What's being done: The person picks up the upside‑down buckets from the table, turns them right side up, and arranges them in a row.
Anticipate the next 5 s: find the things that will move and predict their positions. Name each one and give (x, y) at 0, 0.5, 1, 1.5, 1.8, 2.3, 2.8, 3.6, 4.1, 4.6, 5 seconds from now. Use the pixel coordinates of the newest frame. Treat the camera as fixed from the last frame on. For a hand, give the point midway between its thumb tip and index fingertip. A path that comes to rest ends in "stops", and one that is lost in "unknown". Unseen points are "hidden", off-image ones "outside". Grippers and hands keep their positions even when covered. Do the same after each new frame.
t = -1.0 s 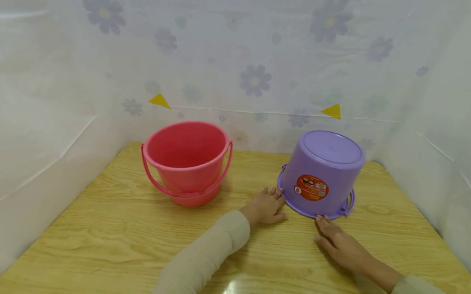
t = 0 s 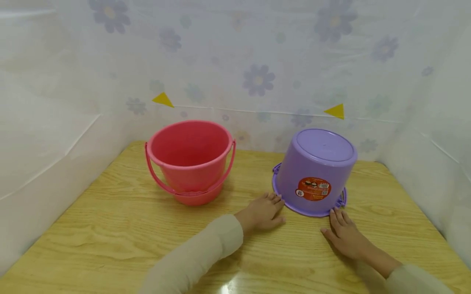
purple plastic bucket: (315, 171) (310, 172) (306, 173) (304, 174) (302, 175) (297, 176) (295, 178) stops
left hand: (287, 210) (285, 215) (284, 218) (284, 220) (282, 221) (277, 225) (272, 226) (261, 194) (262, 193) (263, 195) (262, 198)
right hand: (329, 220) (328, 219) (327, 218) (326, 217) (325, 218) (321, 220) (321, 220) (325, 205) (321, 203) (318, 204) (318, 208)

